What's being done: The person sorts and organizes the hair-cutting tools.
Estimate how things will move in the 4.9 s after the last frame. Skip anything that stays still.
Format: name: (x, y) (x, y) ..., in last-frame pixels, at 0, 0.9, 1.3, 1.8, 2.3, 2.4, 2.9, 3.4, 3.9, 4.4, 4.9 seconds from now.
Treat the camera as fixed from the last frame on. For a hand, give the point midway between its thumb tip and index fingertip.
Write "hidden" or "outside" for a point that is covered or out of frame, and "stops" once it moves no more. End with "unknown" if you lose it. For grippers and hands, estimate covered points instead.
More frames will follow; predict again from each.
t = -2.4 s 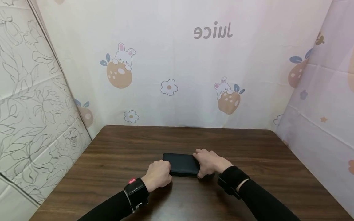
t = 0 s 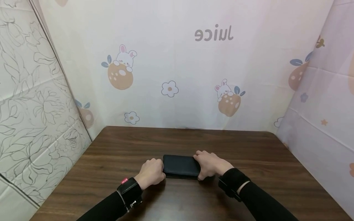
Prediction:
left hand: (164, 175) (163, 173) (163, 173) (163, 172) (163, 172) (163, 172) (163, 171) (164, 170) stops

